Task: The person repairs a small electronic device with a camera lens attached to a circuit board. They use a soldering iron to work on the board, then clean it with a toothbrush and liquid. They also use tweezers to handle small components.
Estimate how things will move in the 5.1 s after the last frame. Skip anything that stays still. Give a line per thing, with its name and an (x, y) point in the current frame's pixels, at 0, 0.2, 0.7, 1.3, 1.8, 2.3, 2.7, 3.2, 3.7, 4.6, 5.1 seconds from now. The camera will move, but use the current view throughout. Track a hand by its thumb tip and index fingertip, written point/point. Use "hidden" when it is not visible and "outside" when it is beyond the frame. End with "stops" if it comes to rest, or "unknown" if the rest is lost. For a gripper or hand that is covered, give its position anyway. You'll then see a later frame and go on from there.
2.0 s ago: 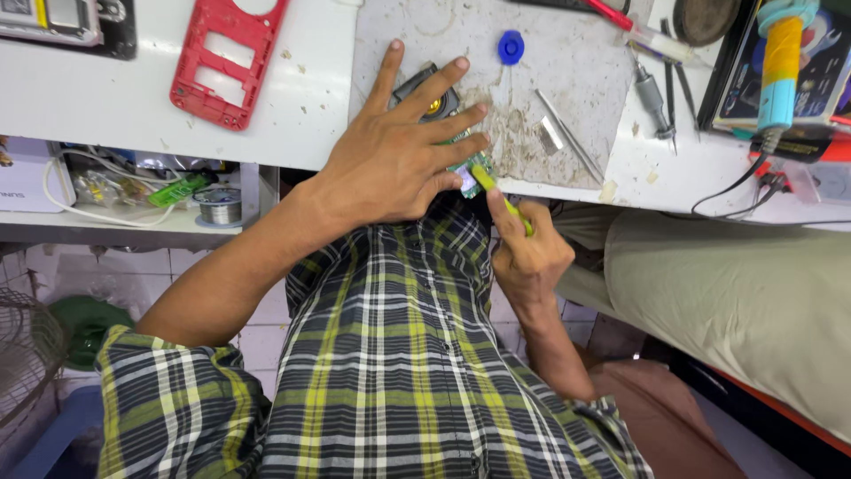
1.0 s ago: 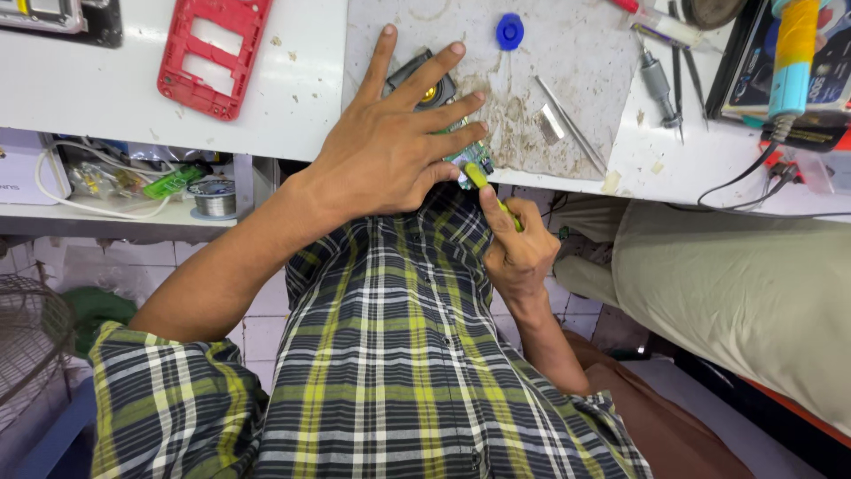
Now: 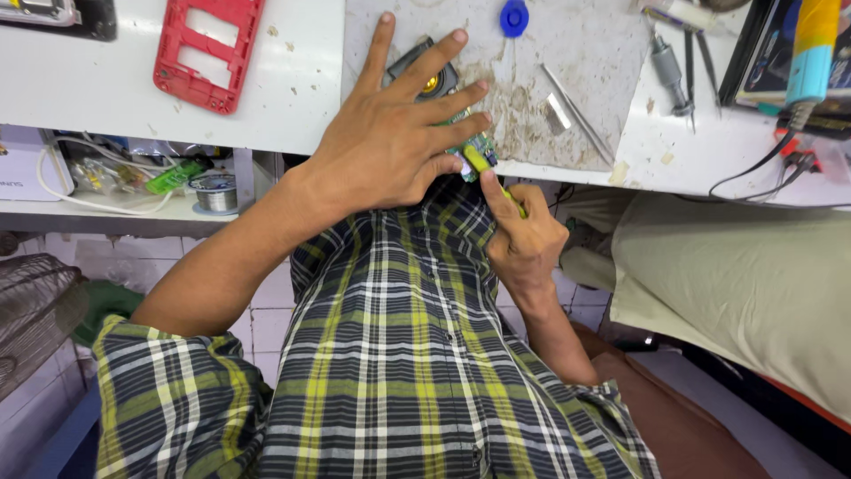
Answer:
green circuit board with speaker and screen: (455, 114) (451, 113) (454, 114) (456, 111) (457, 107) (456, 104) (491, 237) (489, 246) (495, 250) (462, 197) (444, 204)
yellow-green toothbrush: (509, 197) (530, 235) (522, 206) (514, 178) (539, 150) (556, 178) (585, 283) (613, 258) (615, 261) (555, 201) (534, 185)
left hand: (461, 175)/(487, 128) (457, 172)/(483, 126) (459, 174)/(482, 127) (458, 175)/(502, 110) (439, 166)/(458, 144) (410, 90)/(437, 79) (457, 261)/(477, 266) (466, 261)/(486, 302) (479, 283)/(496, 306) (462, 222)/(465, 192) (449, 202)/(443, 207)
right hand: (511, 219)/(489, 186) (529, 235)/(504, 204) (523, 223)/(503, 187) (471, 185)/(505, 144) (487, 175)/(525, 119) (502, 184)/(543, 132) (511, 224)/(554, 212) (513, 281)/(529, 238) (512, 283)/(535, 251) (480, 212)/(504, 189) (522, 187)/(526, 160)

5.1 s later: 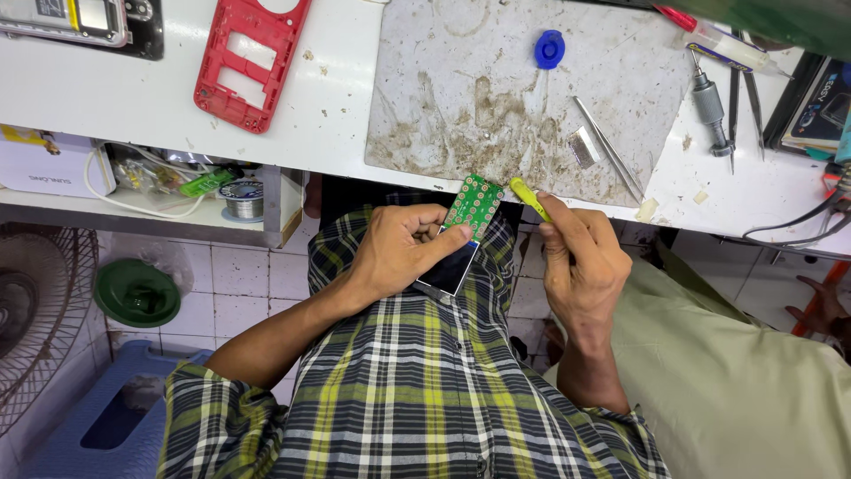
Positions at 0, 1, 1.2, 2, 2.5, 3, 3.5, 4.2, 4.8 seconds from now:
yellow-green toothbrush: (556, 224) (542, 206) (557, 216) (559, 212) (559, 216) (548, 231) (553, 224) (543, 208) (668, 140)
left hand: (466, 233)/(460, 235) (461, 212)/(444, 232) (460, 211)/(451, 224) (461, 209)/(454, 220) (462, 210)/(454, 222) (460, 210)/(449, 224) stops
right hand: (542, 224)/(549, 198) (538, 217)/(504, 179) (544, 215)/(506, 175) (543, 212)/(502, 171) (544, 216)/(504, 174) (533, 230)/(491, 191) (539, 221)/(498, 184) (540, 212)/(500, 175) (668, 154)/(675, 110)

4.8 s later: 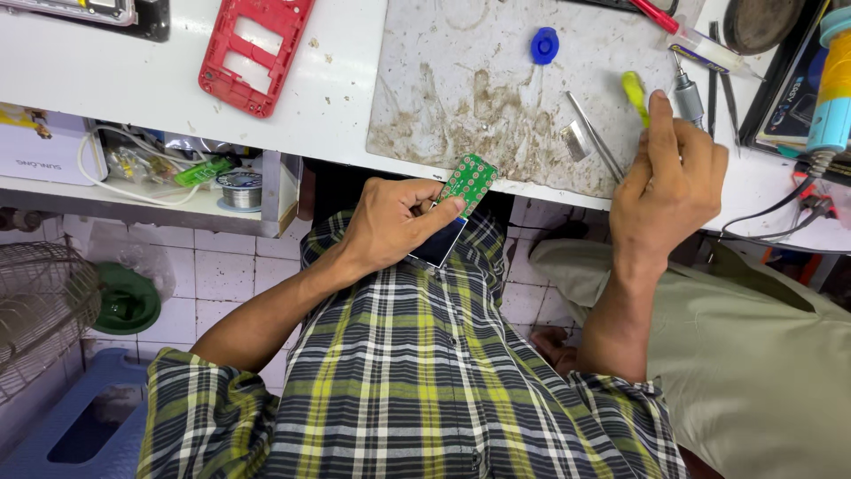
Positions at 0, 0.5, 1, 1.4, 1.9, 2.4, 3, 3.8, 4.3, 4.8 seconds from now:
silver tweezers: (596, 138) (596, 135) (616, 164) (584, 186) (556, 203) (556, 201) (558, 201) (565, 202) (554, 196) (554, 196)
left hand: (459, 201)/(444, 212) (458, 200)/(439, 215) (464, 197)/(445, 219) (464, 199)/(451, 216) (466, 199)/(462, 210) (468, 197)/(455, 218) (467, 200)/(462, 211) (467, 201)/(453, 218) stops
right hand: (653, 146)/(660, 103) (607, 148)/(614, 140) (604, 178)/(618, 152) (562, 164)/(569, 167) (520, 180)/(544, 186) (517, 180)/(541, 189) (519, 179)/(542, 187) (521, 178)/(547, 192) (514, 177)/(539, 187) (515, 178)/(546, 191)

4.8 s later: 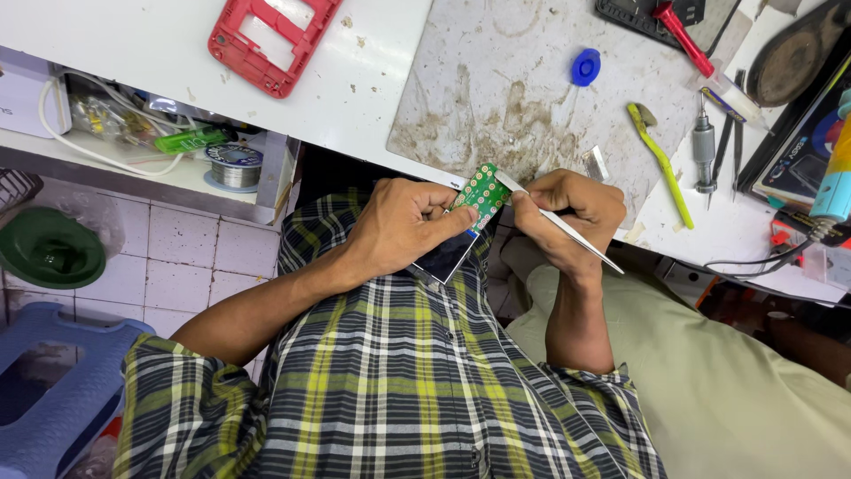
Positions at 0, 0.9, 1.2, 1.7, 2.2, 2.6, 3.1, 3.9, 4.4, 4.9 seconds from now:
green circuit board with speaker and screen: (464, 224) (463, 223) (461, 223) (461, 222) (461, 222) (463, 222) (464, 222) (471, 221) (491, 138) (417, 99)
silver tweezers: (558, 222) (561, 224) (567, 229) (565, 228) (559, 223) (568, 227) (555, 225) (586, 136) stops
left hand: (472, 211)/(450, 226) (470, 212)/(457, 224) (470, 213)/(448, 229) (471, 214)/(453, 224) (470, 214)/(459, 223) (470, 214)/(456, 222) (470, 212)/(455, 225) (472, 242)/(482, 219) (449, 136)/(511, 126) (394, 101)/(439, 94)
right hand: (521, 197)/(550, 215) (522, 200)/(548, 217) (524, 196)/(551, 217) (526, 200)/(552, 217) (522, 195)/(548, 215) (530, 195)/(553, 215) (515, 175)/(539, 175) (584, 152)/(619, 145) outside outside

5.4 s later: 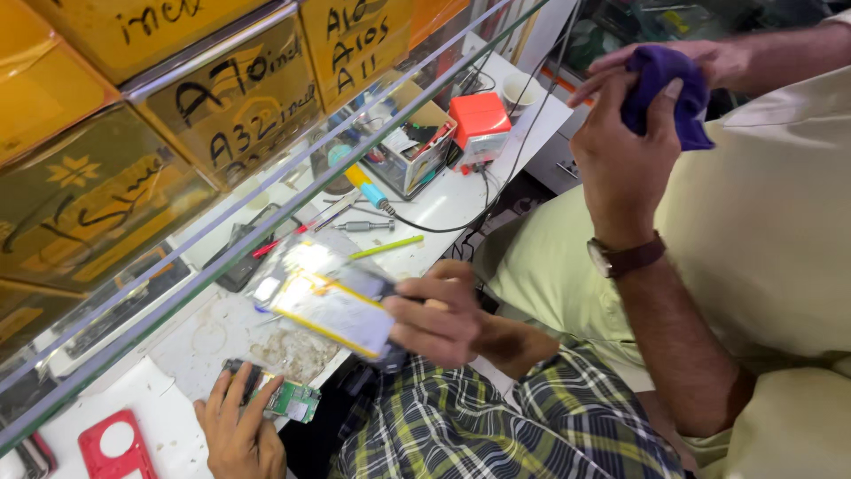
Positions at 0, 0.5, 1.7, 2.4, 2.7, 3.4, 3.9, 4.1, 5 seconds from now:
smartphone with exposed battery: (332, 306) (500, 200) (540, 154) (561, 144) (612, 100) hidden hidden hidden hidden
left hand: (258, 419)/(276, 381) (258, 416)/(270, 379) (262, 403)/(266, 368) (268, 392)/(274, 358) (259, 401)/(269, 366) (261, 424)/(249, 385) (254, 428)/(233, 409) (248, 417)/(207, 401) (242, 412)/(164, 398)
right hand: (388, 327)/(394, 324) (518, 249)/(531, 262) (560, 198)/(549, 208) (584, 178)/(571, 188) (596, 144)/(626, 129) (357, 386)/(343, 366) (336, 403)/(319, 389) (331, 409)/(315, 388) (349, 424)/(338, 388)

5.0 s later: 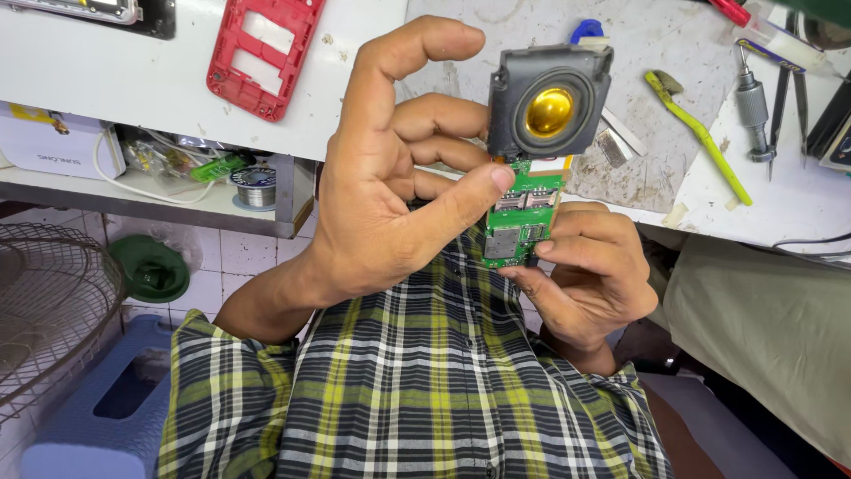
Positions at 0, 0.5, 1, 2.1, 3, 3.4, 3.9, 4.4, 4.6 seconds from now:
green circuit board with speaker and screen: (535, 166) (532, 165) (538, 179) (529, 205) (537, 201) (533, 196) (503, 177) (512, 180) (520, 213)
left hand: (500, 174)/(458, 28) (496, 175)/(455, 39) (504, 186)/(464, 49) (497, 208)/(465, 83) (500, 209)/(473, 82) (495, 204)/(464, 69) (490, 184)/(478, 74) (467, 205)/(449, 116) (479, 244)/(486, 177)
right hand: (499, 264)/(546, 243) (505, 275)/(548, 252) (512, 288)/(556, 267) (509, 314)/(557, 288) (511, 309)/(560, 284) (514, 297)/(558, 275) (538, 272)/(600, 213) (567, 215)/(562, 194) (576, 204)/(573, 191)

